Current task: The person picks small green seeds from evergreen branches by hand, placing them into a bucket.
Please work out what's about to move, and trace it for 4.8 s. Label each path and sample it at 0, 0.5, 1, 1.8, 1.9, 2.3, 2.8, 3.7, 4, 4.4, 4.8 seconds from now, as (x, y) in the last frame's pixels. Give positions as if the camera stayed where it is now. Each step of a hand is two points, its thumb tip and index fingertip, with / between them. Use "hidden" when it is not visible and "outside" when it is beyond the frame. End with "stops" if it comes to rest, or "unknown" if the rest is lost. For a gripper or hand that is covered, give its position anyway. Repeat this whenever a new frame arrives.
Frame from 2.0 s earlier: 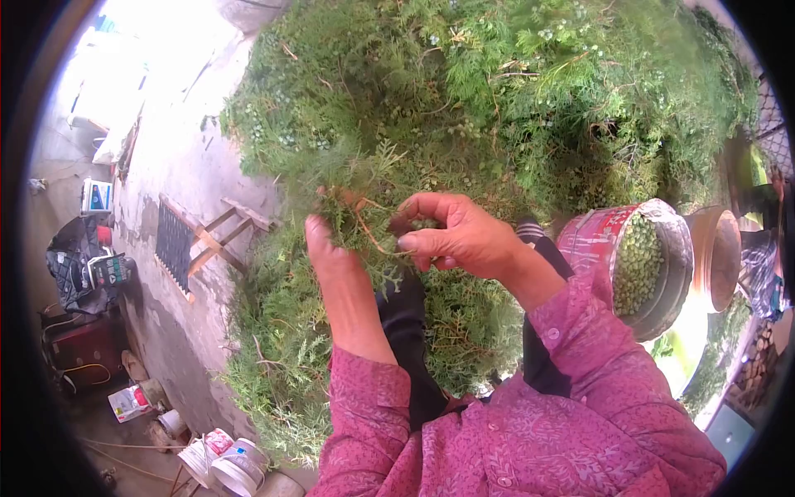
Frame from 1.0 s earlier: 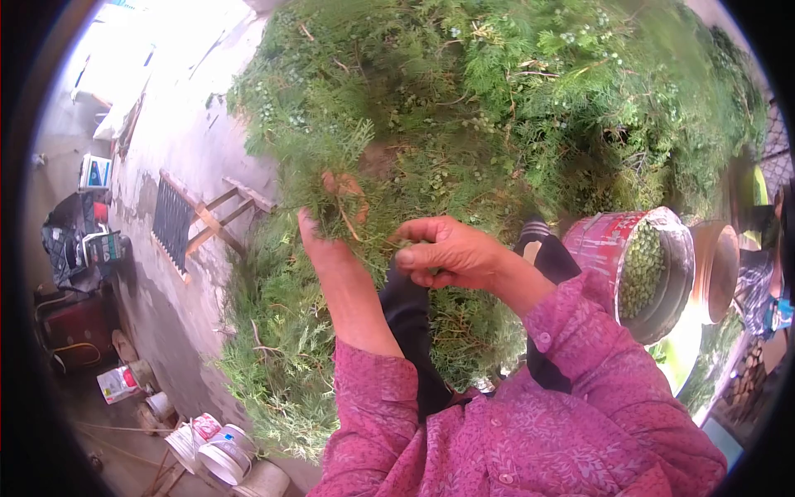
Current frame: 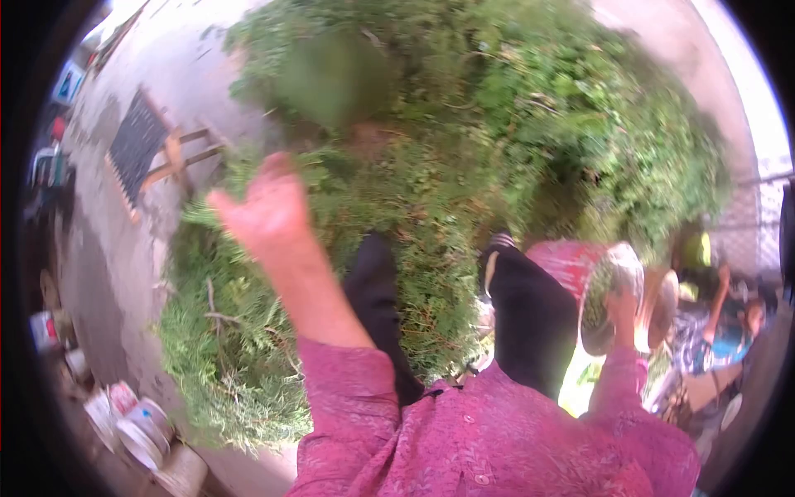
leafy evergreen branch: hidden hidden hidden (455, 188) (464, 184) (513, 130) (500, 127) (514, 125) (492, 122) (509, 140) (511, 137)
left hand: (210, 187)/(257, 159) (323, 120)/(350, 119) (345, 110)/(370, 109) (361, 107)/(389, 108) (366, 107)/(393, 107) (515, 148)/(486, 131) (516, 151)/(507, 156) (524, 136)/(514, 146) (508, 132)/(503, 143) (504, 129)/(505, 137) (517, 138)/(516, 143)
right hand: (609, 297)/(622, 286) (581, 212)/(588, 205) (459, 209)/(462, 201) (480, 195)/(478, 194) (489, 189)/(486, 189) (520, 184)/(508, 175) (531, 176)/(527, 198) (546, 175)/(535, 171) (561, 171)/(553, 168) (546, 177)/(537, 165) (533, 180)/(527, 166)

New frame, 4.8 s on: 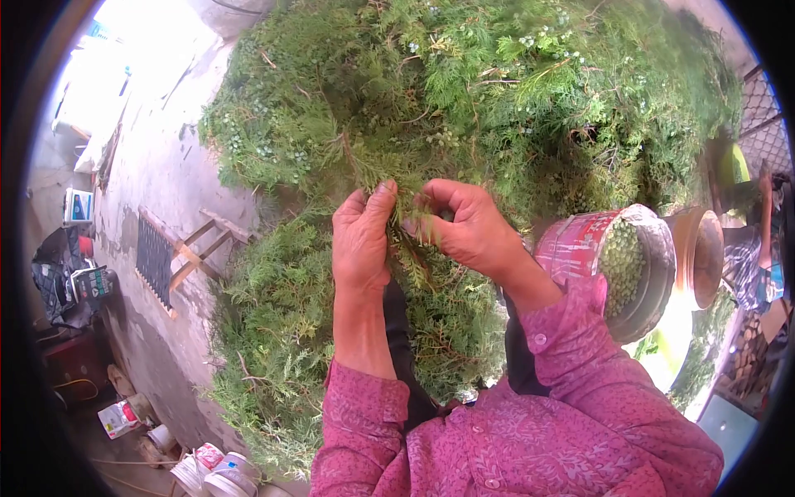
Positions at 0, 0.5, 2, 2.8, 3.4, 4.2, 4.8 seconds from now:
leafy evergreen branch: (375, 184) (344, 184) (336, 186) (341, 186) (265, 287) outside outside
left hand: (383, 181)/(392, 183) (310, 188)/(321, 191) (337, 182)/(341, 189) (347, 186)/(352, 185) (245, 296)/(262, 309) outside outside
right hand: (414, 219)/(409, 204) (447, 191)/(440, 192) (414, 202)/(400, 211) (424, 194)/(399, 226) (510, 362)/(496, 371) outside (622, 426)/(623, 416)

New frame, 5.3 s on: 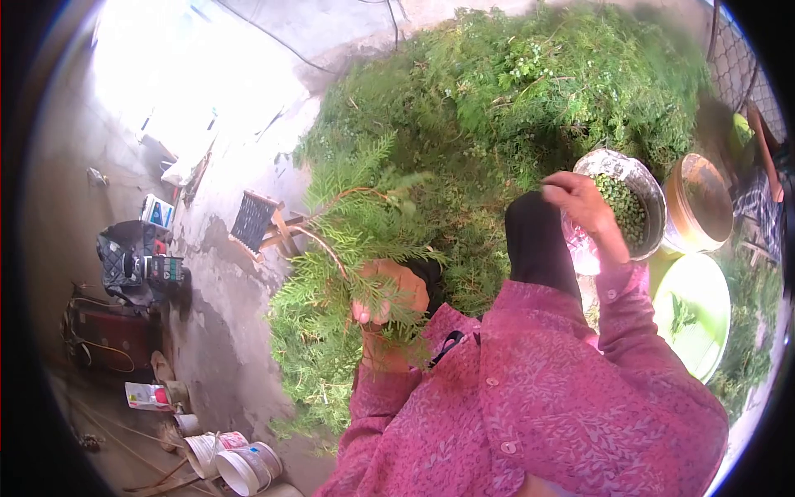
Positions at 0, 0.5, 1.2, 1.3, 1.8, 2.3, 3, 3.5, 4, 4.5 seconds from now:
leafy evergreen branch: (354, 242) (361, 241) (372, 259) (372, 258) (288, 314) hidden hidden hidden hidden hidden
left hand: (348, 322)/(353, 318) (364, 325)/(371, 323) (388, 234)/(415, 222) (383, 231)/(407, 220) (302, 330)/(276, 324) (445, 221)/(435, 201) (445, 206)/(445, 189) (442, 205)/(446, 195) unknown
right hand: (548, 191)/(545, 187) (413, 208)/(405, 211) (418, 273)/(425, 263) (416, 268)/(420, 258) (611, 187)/(617, 166) (511, 170)/(513, 168) (494, 238)/(495, 240) (489, 217)/(492, 215) (492, 213)/(493, 215) (502, 205)/(507, 200)

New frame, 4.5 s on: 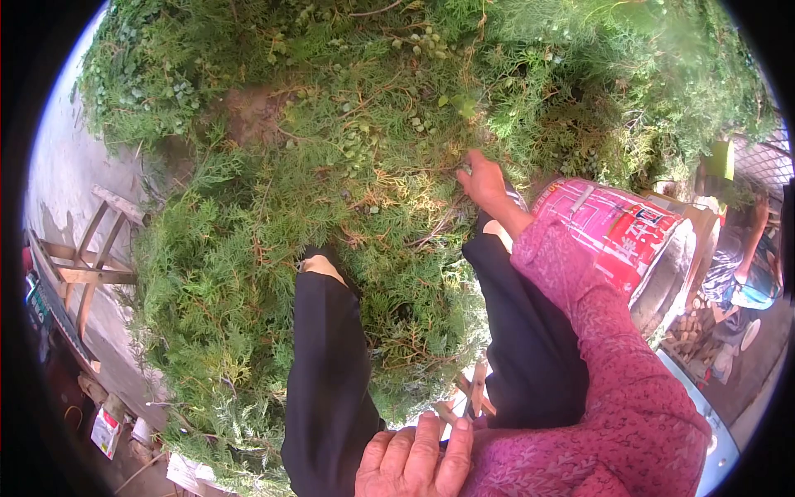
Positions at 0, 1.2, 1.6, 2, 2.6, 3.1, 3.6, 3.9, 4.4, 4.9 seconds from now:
right hand: (462, 174)/(471, 161) (416, 194)/(421, 183) (426, 187)/(422, 180) (421, 183)/(423, 172) (425, 181)/(424, 175) (415, 197)/(412, 181) (415, 191)/(408, 178) (435, 165)/(425, 174) (427, 269)/(428, 266) (406, 195)/(404, 187)

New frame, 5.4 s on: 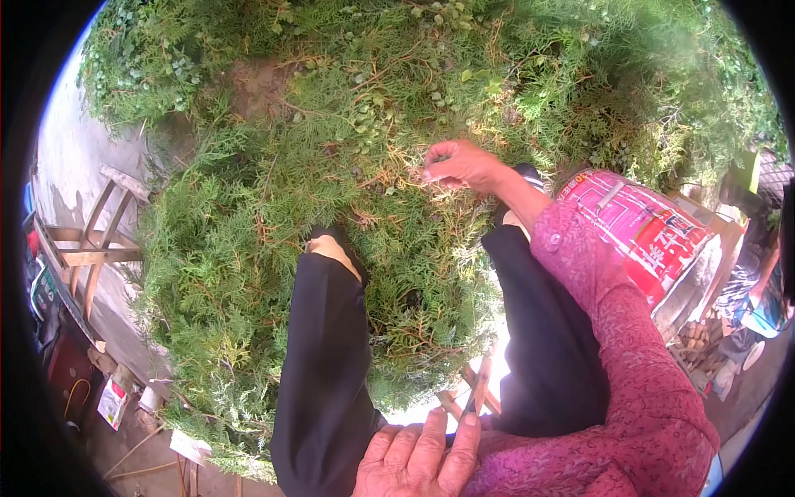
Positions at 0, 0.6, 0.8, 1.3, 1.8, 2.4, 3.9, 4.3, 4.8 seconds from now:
left hand: (459, 460)/(473, 419) (459, 458)/(473, 415) (458, 454)/(472, 413) (453, 454)/(462, 415) (450, 459)/(464, 423) (419, 464)/(432, 431) (438, 468)/(460, 421) (447, 461)/(466, 413) (452, 457)/(468, 409)
right hand: (425, 176)/(429, 174) (435, 163)/(437, 169) (433, 184)/(431, 175) (423, 199)/(424, 203) (415, 287)/(421, 291) (418, 290)/(423, 288) (393, 203)/(394, 201) (399, 216)/(403, 224) (409, 176)/(408, 176)

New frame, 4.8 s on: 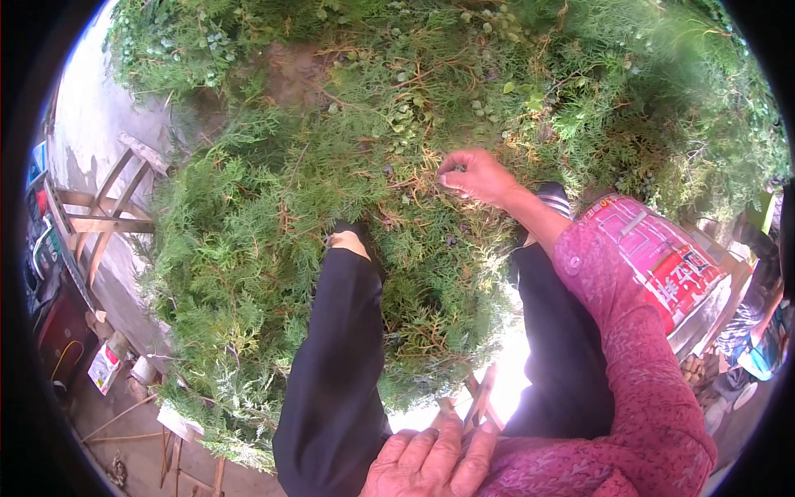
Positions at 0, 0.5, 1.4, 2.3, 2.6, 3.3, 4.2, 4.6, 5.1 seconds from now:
evergreen branch with curved stem and seed cluster: (406, 108) (406, 108) (406, 108) (406, 108) (399, 91) outside outside outside outside
left hand: (467, 469)/(491, 424) (470, 467)/(489, 425) (472, 467)/(489, 425) (469, 472)/(483, 434) (453, 493)/(471, 456) outside unknown
right hand: (442, 182)/(441, 181) (451, 176)/(450, 168) (413, 210)/(413, 206) (373, 106)/(373, 101) (409, 123)/(407, 124) outside (703, 373)/(718, 370) (663, 482)/(662, 476) outside

